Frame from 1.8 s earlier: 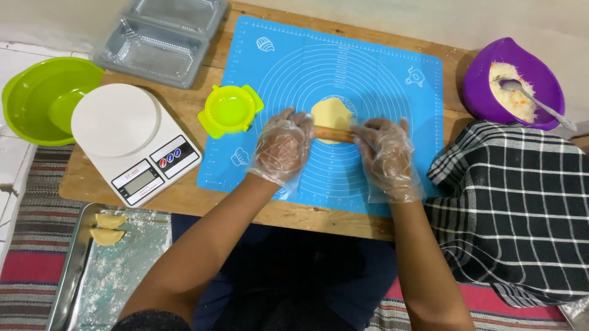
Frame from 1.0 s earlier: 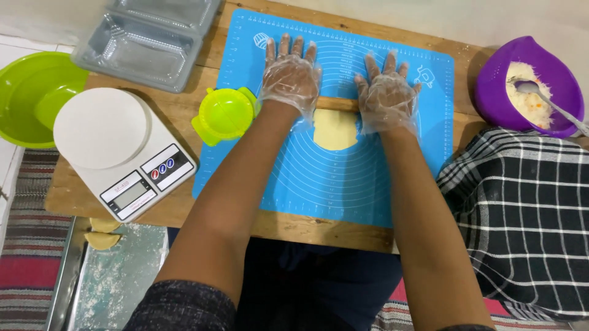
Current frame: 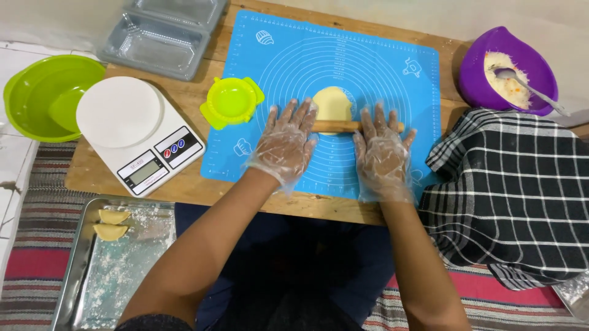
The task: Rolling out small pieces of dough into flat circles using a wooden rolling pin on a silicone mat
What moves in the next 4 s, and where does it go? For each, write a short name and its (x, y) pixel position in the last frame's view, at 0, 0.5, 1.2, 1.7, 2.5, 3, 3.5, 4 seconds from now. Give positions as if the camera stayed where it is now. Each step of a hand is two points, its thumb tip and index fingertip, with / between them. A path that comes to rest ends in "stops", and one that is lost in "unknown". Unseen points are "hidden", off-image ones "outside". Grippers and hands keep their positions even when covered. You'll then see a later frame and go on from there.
wooden rolling pin: (343, 127) (342, 113) (341, 94) (342, 119) (346, 130) (342, 102) (341, 93) (341, 114)
left hand: (315, 138)/(314, 109) (321, 96)/(310, 72) (321, 58)/(310, 33) (320, 125)/(321, 95) (325, 149)/(320, 119) (325, 75)/(314, 52) (323, 53)/(311, 27) (325, 108)/(319, 85)
right hand: (354, 134)/(364, 112) (357, 106)/(363, 86) (353, 69)/(364, 47) (357, 114)/(366, 95) (360, 139)/(366, 115) (355, 82)/(363, 62) (352, 64)/(364, 45) (355, 102)/(363, 84)

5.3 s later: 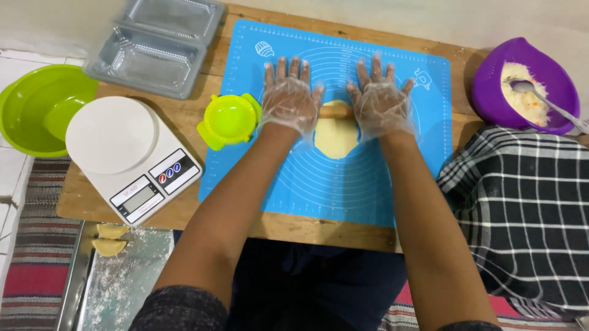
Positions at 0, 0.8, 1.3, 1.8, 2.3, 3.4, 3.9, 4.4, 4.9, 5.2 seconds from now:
wooden rolling pin: (340, 111) (339, 127) (344, 152) (342, 122) (342, 98) (336, 108) (334, 95) (334, 125) (337, 153) (342, 168)
left hand: (323, 87)/(304, 59) (322, 119)/(314, 92) (321, 179)/(312, 143) (329, 104)/(313, 80) (331, 50)/(317, 24) (317, 83)/(304, 62) (317, 60)/(306, 36) (322, 128)/(315, 98) (312, 154)/(304, 136) (320, 100)/(306, 95)
right hand: (349, 85)/(361, 60) (352, 114)/(365, 90) (350, 170)/(366, 140) (352, 110)/(365, 86) (352, 67)/(369, 43) (348, 78)/(359, 58) (343, 60)/(359, 37) (346, 123)/(356, 93) (354, 165)/(355, 147) (364, 176)/(361, 171)

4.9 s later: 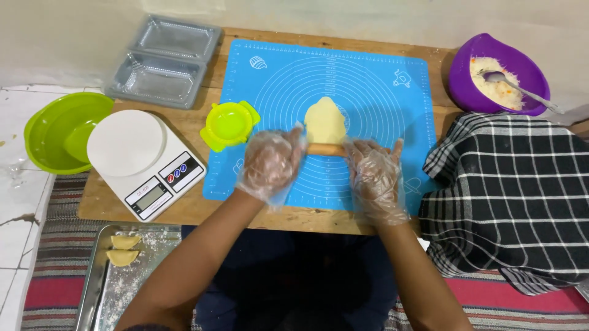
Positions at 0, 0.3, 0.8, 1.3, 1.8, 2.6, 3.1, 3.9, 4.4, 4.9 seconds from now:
wooden rolling pin: (329, 149) (334, 162) (367, 177) (435, 165) (412, 161) (395, 132) (374, 72) (379, 94) (354, 112) (362, 115)
flat piece of pale dough: (325, 124) (325, 124) (323, 127) (326, 127) (334, 124) (327, 147) (330, 111) (323, 118) (327, 119) (326, 121)
left hand: (305, 150)/(297, 135) (310, 104)/(298, 102) (306, 109)/(300, 111) (308, 112)/(307, 111) (332, 101)/(328, 99) (311, 131)/(306, 131) (310, 106)/(306, 108) (296, 134)/(286, 132) (301, 106)/(298, 93) (304, 113)/(288, 111)
right hand: (346, 160)/(345, 143) (354, 168)/(352, 164) (388, 198)/(393, 186) (402, 192)/(396, 187) (374, 173)/(371, 165) (349, 149)/(359, 134) (348, 105)/(354, 90) (364, 124)/(373, 117) (363, 131)/(369, 117) (370, 134)/(378, 123)

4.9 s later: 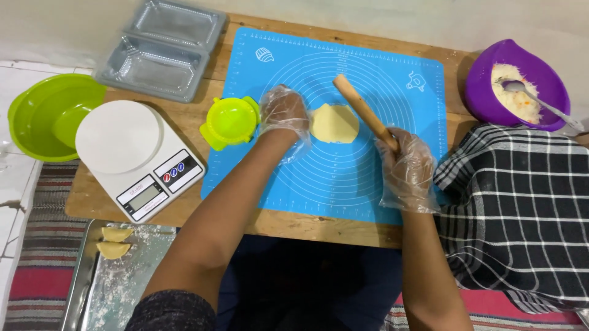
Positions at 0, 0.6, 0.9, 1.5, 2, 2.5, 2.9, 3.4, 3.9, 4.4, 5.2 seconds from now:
wooden rolling pin: (373, 120) (370, 125) (347, 134) (346, 120) (343, 108) (346, 134) (332, 115) (327, 100) (343, 124) (345, 132) (343, 137)
left hand: (310, 113)/(294, 110) (301, 108)/(293, 108) (315, 111)/(310, 112) (333, 104)/(312, 89) (322, 82)/(314, 62) (320, 147)/(302, 115) (315, 110)/(288, 87) (302, 78)/(288, 57) (313, 126)/(309, 98) (319, 134)/(307, 114) (317, 151)/(314, 125)
right hand: (379, 141)/(389, 131) (376, 143)/(386, 132) (361, 147)/(364, 131) (361, 109)/(365, 89) (359, 88)/(371, 69) (354, 140)/(359, 118) (345, 106)/(340, 85) (335, 75)/(340, 49) (346, 126)/(349, 101) (363, 134)/(367, 113) (359, 149)/(363, 128)

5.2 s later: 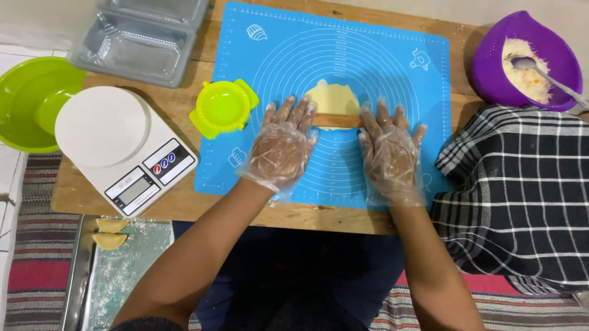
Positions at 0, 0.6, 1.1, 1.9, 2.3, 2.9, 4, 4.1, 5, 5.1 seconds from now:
wooden rolling pin: (343, 120) (343, 104) (342, 107) (346, 87) (344, 96) (334, 101) (337, 109) (337, 108) (333, 107) (336, 113)
left hand: (316, 136)/(313, 108) (322, 92)/(311, 69) (322, 96)/(312, 65) (329, 51)/(319, 21) (329, 73)/(323, 45) (318, 110)/(297, 81) (313, 122)/(300, 89) (313, 119)/(299, 87) (315, 116)/(309, 83) (314, 127)/(311, 93)
right hand: (361, 132)/(365, 110) (356, 95)/(361, 75) (354, 98)/(370, 74) (361, 60)/(376, 38) (360, 79)/(373, 54) (349, 83)/(351, 60) (347, 110)/(355, 84) (346, 110)/(355, 84) (347, 108)/(354, 82) (349, 122)/(356, 92)

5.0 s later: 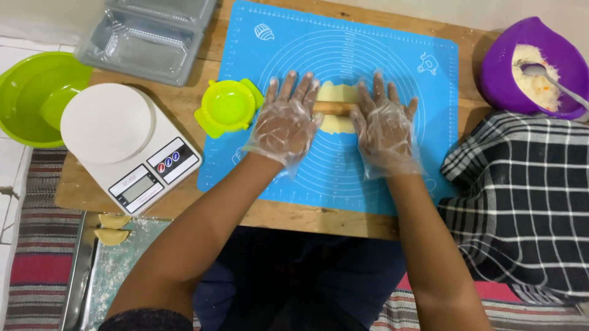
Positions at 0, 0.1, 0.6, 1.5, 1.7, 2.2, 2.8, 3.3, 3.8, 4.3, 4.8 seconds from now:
wooden rolling pin: (340, 109) (342, 114) (346, 127) (348, 92) (347, 102) (349, 130) (348, 102) (342, 122) (337, 125) (342, 101) (343, 129)
left hand: (321, 117)/(316, 83) (320, 128)/(317, 94) (314, 149)/(318, 118) (333, 60)/(322, 33) (333, 84)/(324, 54) (325, 152)/(320, 115) (340, 74)/(333, 49) (319, 115)/(323, 96) (315, 129)/(315, 104) (328, 76)/(323, 51) (323, 154)/(320, 119)
right hand: (353, 110)/(361, 84) (355, 124)/(363, 94) (357, 151)/(363, 122) (364, 71)/(375, 48) (366, 90)/(372, 65) (365, 146)/(371, 118) (370, 93)/(381, 71) (354, 133)/(371, 108) (352, 139)/(363, 114) (361, 85)/(370, 61) (360, 141)/(368, 111)

